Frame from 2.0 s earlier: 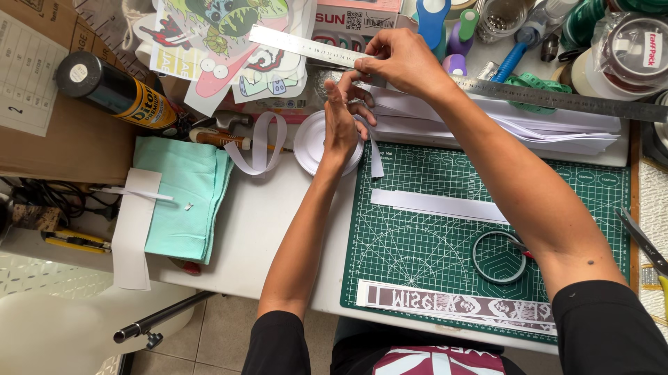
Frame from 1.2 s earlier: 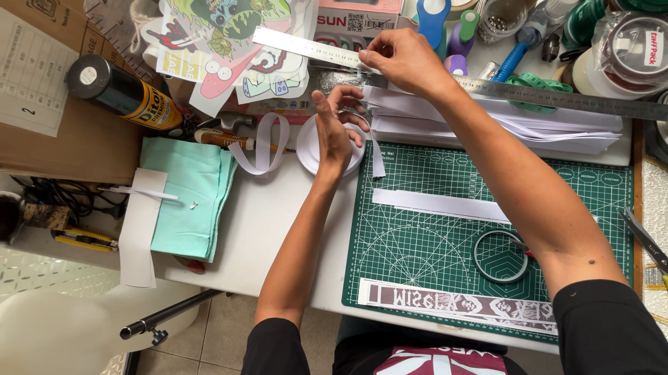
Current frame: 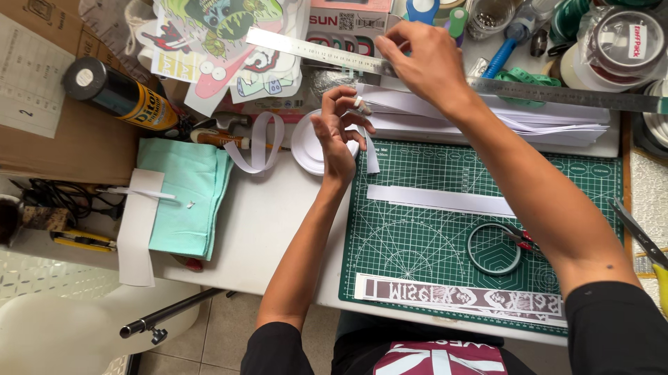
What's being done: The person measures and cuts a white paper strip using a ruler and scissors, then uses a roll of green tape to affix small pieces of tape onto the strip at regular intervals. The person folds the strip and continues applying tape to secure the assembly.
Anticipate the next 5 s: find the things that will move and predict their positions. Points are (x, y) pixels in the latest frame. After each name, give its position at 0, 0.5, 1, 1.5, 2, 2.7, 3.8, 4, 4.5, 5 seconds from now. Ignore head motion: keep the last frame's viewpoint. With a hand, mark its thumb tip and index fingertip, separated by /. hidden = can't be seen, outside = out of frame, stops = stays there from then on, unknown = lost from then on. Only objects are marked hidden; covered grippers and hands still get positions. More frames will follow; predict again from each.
left hand: (307, 115)/(352, 90) (292, 123)/(330, 83) (284, 81)/(316, 68) (307, 62)/(320, 51) (300, 58)/(314, 44) (296, 65)/(312, 51) (308, 77)/(320, 58) (310, 75)/(323, 56) (309, 71)/(315, 50) (304, 77)/(303, 56)
right hand: (376, 40)/(383, 41) (345, 90)/(345, 88) (323, 62)/(329, 59) (315, 37)/(322, 31) (310, 36)/(316, 29) (308, 43)/(308, 29) (342, 75)/(341, 66) (340, 78)/(342, 65) (342, 54)/(346, 28) (339, 42)/(337, 19)

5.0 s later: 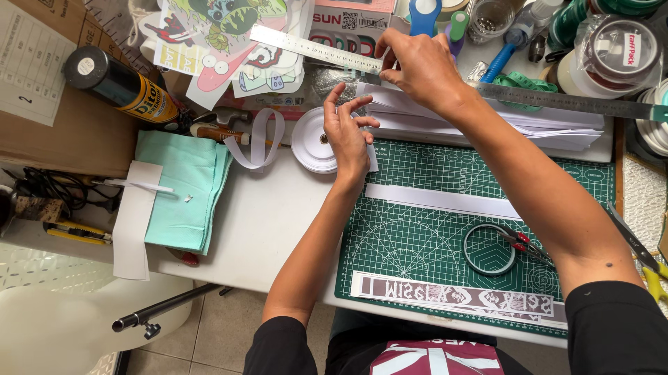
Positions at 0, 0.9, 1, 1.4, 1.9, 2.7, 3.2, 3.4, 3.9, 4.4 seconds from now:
left hand: (346, 105)/(345, 85) (348, 104)/(348, 83) (347, 105)/(351, 82) (347, 108)/(358, 80) (356, 105)/(367, 79) (345, 106)/(358, 82) (345, 106)/(361, 81) (346, 107)/(361, 82) (353, 109)/(368, 83) (361, 113)/(376, 82)
right hand: (382, 75)/(382, 56) (391, 63)/(391, 50) (395, 60)/(396, 49) (388, 94)/(386, 84) (400, 92)/(397, 68) (402, 72)/(400, 48) (402, 72)/(400, 51) (402, 71)/(401, 52) (413, 77)/(411, 69) (399, 104)/(398, 102)

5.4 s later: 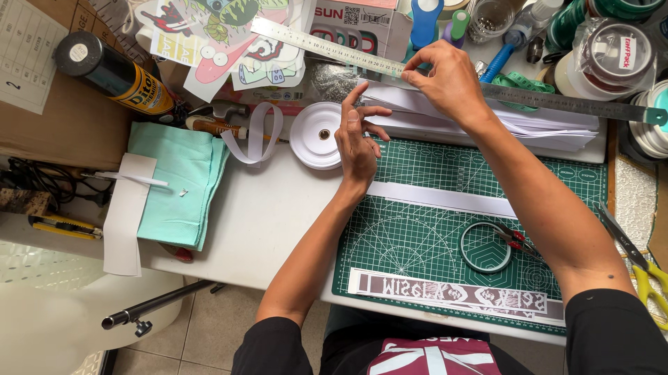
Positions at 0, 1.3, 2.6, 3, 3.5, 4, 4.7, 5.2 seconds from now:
roll of green tape: (486, 247) (486, 247) (486, 247) (486, 247) (486, 247) (486, 247) (486, 247) (475, 234)
red and black thread snips: (519, 241) (519, 241) (519, 241) (519, 241) (519, 241) (519, 241) (519, 241) (538, 234)
left hand: (351, 111)/(365, 83) (345, 97)/(353, 92) (348, 225)/(341, 195) (348, 230)/(340, 201) (348, 230)/(339, 200) (354, 229)/(345, 200) (343, 219)/(339, 190) (463, 268)/(466, 248)
right hand: (404, 77)/(409, 71) (543, 153)/(545, 137) (541, 249)/(544, 231) (540, 254)/(543, 236) (543, 253)/(545, 241) (549, 252)/(549, 239) (545, 243)/(547, 230) (518, 249)/(531, 226)

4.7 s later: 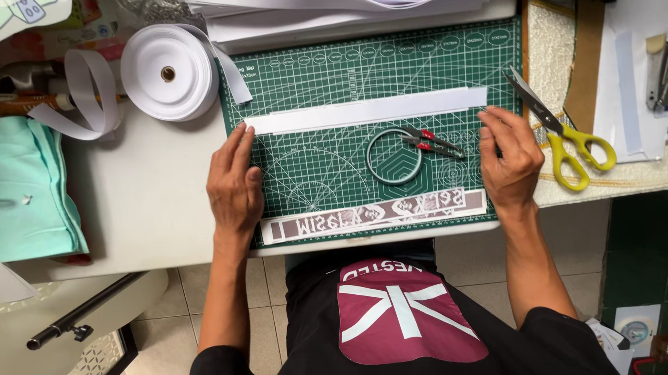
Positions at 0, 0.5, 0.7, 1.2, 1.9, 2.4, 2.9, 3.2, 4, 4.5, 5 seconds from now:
roll of green tape: (394, 156) (392, 144) (388, 143) (351, 141) (362, 127) (370, 138) (362, 181) (353, 170) (365, 187) (364, 195) (359, 194)
red and black thread snips: (432, 143) (458, 127) (474, 133) (417, 143) stops
left hand: (254, 164)/(248, 128) (400, 176)/(400, 155) (398, 165)/(395, 161) (338, 155)/(344, 149) (316, 135)/(332, 132) (338, 151)/(321, 110) (395, 210)/(372, 118) (391, 195)/(363, 115) (390, 201)/(374, 135) (389, 206)/(374, 140) (381, 194)/(376, 128)
right hand: (480, 126)/(480, 112) (454, 140)/(463, 112) (472, 146)/(481, 120) (419, 139)/(420, 116) (409, 111)/(391, 94) (413, 112)/(392, 89) (406, 123)/(388, 119) (387, 171)/(384, 146) (380, 145)/(387, 135) (385, 141)/(393, 132) (382, 133)/(388, 125)

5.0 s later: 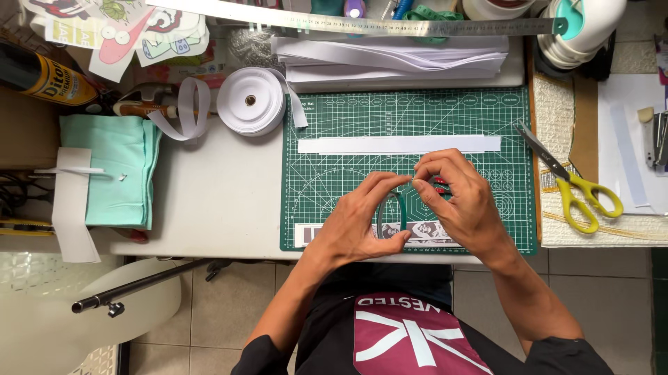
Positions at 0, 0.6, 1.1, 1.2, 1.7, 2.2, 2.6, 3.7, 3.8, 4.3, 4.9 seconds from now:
roll of green tape: (392, 217) (385, 227) (385, 235) (385, 236) (384, 272) (377, 258) (374, 259) (379, 265) (379, 266) (380, 266) (381, 253)
red and black thread snips: (443, 186) (443, 186) (443, 186) (443, 186) (443, 186) (443, 186) (448, 192) (418, 223) (418, 223) (418, 223) (432, 216)
left hand: (407, 235)/(408, 178) (406, 228)/(409, 169) (402, 234)/(407, 178) (405, 238)/(410, 177) (394, 278)/(411, 212) (386, 263)/(400, 198) (385, 259)/(397, 195) (389, 269)/(408, 209) (390, 270)/(408, 209) (391, 270)/(408, 207) (392, 268)/(399, 191)
right hand: (413, 183)/(418, 178) (411, 180)/(413, 174) (409, 182)/(412, 176) (410, 182)/(410, 177) (423, 219)/(417, 204) (471, 210)/(471, 193) (435, 198)/(437, 185) (418, 223)/(407, 232) (417, 224)/(408, 233) (419, 224)/(409, 232) (435, 213)/(416, 225)

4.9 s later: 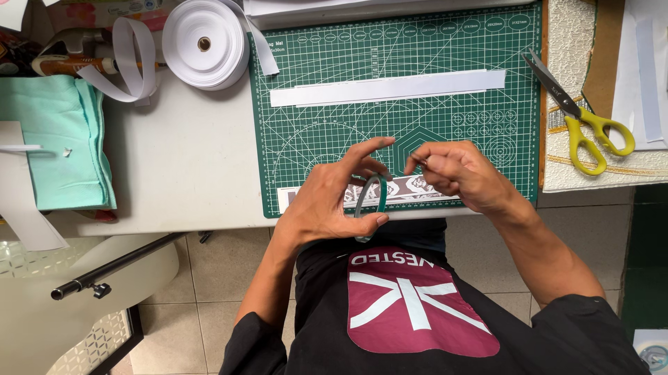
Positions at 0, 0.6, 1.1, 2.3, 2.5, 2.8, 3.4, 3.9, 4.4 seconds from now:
roll of green tape: (371, 207) (373, 202) (377, 206) (373, 209) (374, 209) (373, 210) (375, 182) (384, 185) (384, 198)
red and black thread snips: (426, 165) (439, 155) (439, 155) (408, 174) (409, 174) (408, 174) (440, 157) (435, 154) (436, 140)
left hand: (383, 222)/(388, 138) (387, 219)/(388, 144) (391, 219)/(393, 160) (380, 217)/(390, 157) (381, 218)/(391, 158) (381, 219)/(390, 158) (392, 206)/(382, 133) (397, 213)/(386, 137) (397, 213)/(381, 134)
right hand: (428, 160)/(408, 173) (403, 178)/(403, 165) (402, 169)/(405, 164) (403, 180)/(398, 187) (403, 179)/(400, 189) (403, 179)/(399, 190) (402, 173)/(396, 156) (395, 163)/(396, 161) (395, 149)/(398, 151)

